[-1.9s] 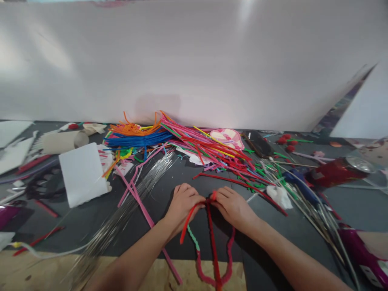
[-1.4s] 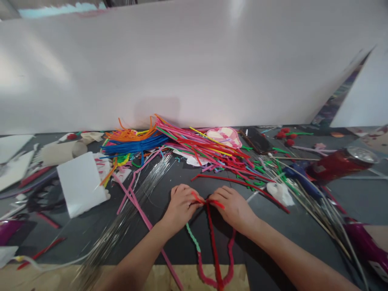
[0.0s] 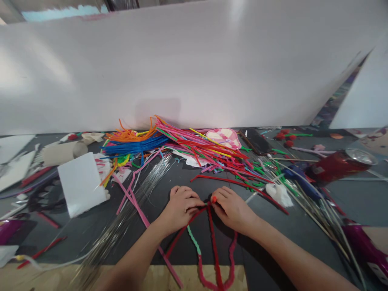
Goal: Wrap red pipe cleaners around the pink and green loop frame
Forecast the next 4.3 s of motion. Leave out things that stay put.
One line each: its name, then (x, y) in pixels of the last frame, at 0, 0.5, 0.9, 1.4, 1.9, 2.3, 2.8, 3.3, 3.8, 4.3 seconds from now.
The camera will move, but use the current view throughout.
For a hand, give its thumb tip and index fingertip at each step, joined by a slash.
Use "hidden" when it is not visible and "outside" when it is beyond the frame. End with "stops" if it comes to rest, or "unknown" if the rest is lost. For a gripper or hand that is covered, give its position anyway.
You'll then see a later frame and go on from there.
left hand: (197, 207)/(205, 207) (205, 207)/(207, 204) (205, 203)/(207, 203) (207, 207)/(209, 205) (206, 207)/(208, 207) (205, 206)/(208, 205) stops

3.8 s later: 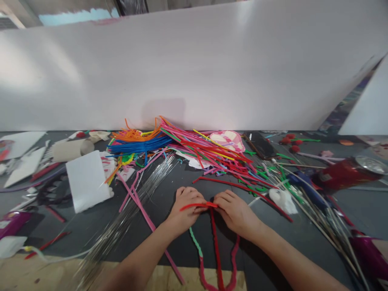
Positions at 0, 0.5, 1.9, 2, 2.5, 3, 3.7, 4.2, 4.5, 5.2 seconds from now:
left hand: (205, 206)/(208, 207) (205, 206)/(208, 209) (205, 203)/(209, 207) (203, 203)/(208, 208) (205, 202)/(207, 209) (200, 202)/(200, 208) (178, 196)/(178, 180) (213, 227)/(212, 209) (213, 226)/(212, 207) (225, 233)/(218, 206)
right hand: (216, 205)/(213, 209) (218, 206)/(214, 210) (214, 201)/(209, 202) (217, 201)/(213, 204) (211, 205)/(210, 207) (215, 205)/(214, 207) (217, 208)/(215, 210) (217, 208)/(214, 210) (226, 216)/(218, 211) (243, 218)/(236, 216)

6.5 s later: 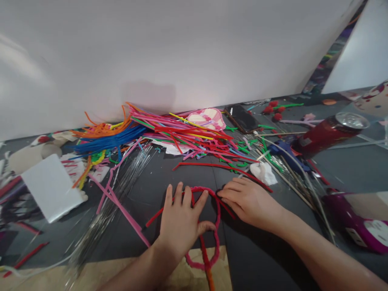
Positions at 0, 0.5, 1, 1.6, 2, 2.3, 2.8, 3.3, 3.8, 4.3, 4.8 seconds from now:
pink and green loop frame with red stem: (201, 232) (201, 233) (201, 232) (202, 230) (202, 228) (202, 229) (201, 228) (201, 230) (200, 230) (199, 226) (198, 223)
left hand: (215, 224)/(207, 191) (219, 236)/(211, 194) (220, 238)/(210, 194) (218, 230)/(209, 193) (217, 233)/(210, 194) (216, 234)/(212, 195) (220, 243)/(213, 196) (218, 257)/(215, 200) (216, 258)/(216, 202) (214, 258)/(213, 203) (213, 253)/(212, 202)
right hand: (222, 198)/(217, 197) (222, 203)/(218, 205) (222, 210)/(216, 210) (220, 213)/(213, 212) (220, 214)/(214, 213) (220, 213)/(214, 212) (219, 218)/(213, 216) (220, 223)/(217, 221) (220, 220)/(219, 223) (217, 212)/(215, 215) (215, 211)/(214, 215)

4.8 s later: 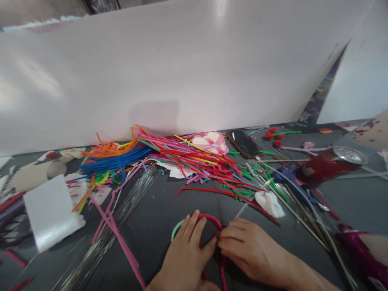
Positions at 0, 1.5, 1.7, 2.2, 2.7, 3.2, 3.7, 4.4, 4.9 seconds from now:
pink and green loop frame with red stem: (204, 260) (190, 228) (187, 228) stops
red pipe cleaner: (204, 216) (183, 192) stops
pink and cream heart-shaped fan: (210, 143) (210, 141) (217, 136) (193, 154) (190, 161) (213, 148) (194, 158) (190, 171) (211, 147)
left hand: outside/(219, 235) (188, 225)/(194, 209) (172, 193)/(172, 174) (166, 135)/(163, 127) (167, 144)/(160, 134) (180, 164)/(180, 160) (162, 145)/(167, 139) (165, 155)/(166, 157) (168, 183)/(169, 175)
right hand: (223, 248)/(221, 253) (228, 152)/(223, 147) (232, 156)/(228, 148) (214, 186)/(211, 176) (209, 190)/(207, 181) (223, 174)/(225, 164) (208, 188)/(211, 194) (202, 201)/(206, 209) (227, 165)/(223, 158)

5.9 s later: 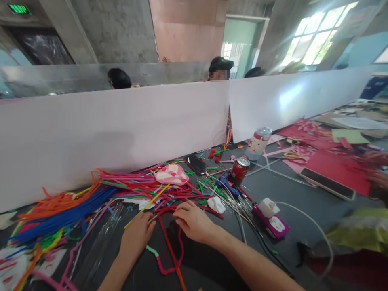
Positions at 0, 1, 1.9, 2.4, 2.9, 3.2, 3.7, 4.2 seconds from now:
pink and green loop frame with red stem: (168, 241) (145, 259) (258, 108) (235, 132) (216, 120) (151, 188) (140, 217) (137, 245)
red pipe cleaner: (162, 211) (130, 221) (250, 53) (226, 76) (201, 100) (135, 154) (117, 187) (109, 207)
left hand: (152, 220)/(153, 218) (135, 213)/(137, 214) (115, 257)/(112, 243) unknown
right hand: (177, 220)/(171, 218) outside (238, 133)/(238, 132) (231, 140)/(232, 139) (207, 160)/(209, 158) (161, 224)/(160, 226) (168, 231)/(167, 235) (163, 178)/(160, 169)

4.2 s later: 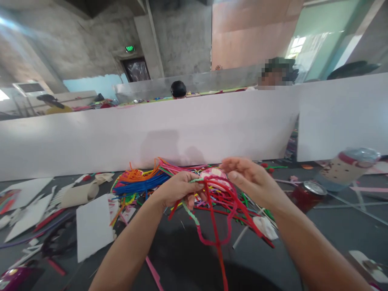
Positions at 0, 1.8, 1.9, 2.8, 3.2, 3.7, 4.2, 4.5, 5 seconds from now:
pink and green loop frame with red stem: (213, 218) (209, 223) (209, 225) (210, 226) (209, 229) (209, 235) (208, 239) stops
red pipe cleaner: (206, 181) (205, 191) (205, 191) (207, 195) (206, 199) (205, 203) (205, 206) stops
right hand: (227, 174)/(221, 165) (211, 191)/(206, 191) (211, 192)/(206, 191) (210, 194)/(205, 195) (207, 196)/(203, 196) (208, 202)/(205, 207) (208, 206)/(205, 211) stops

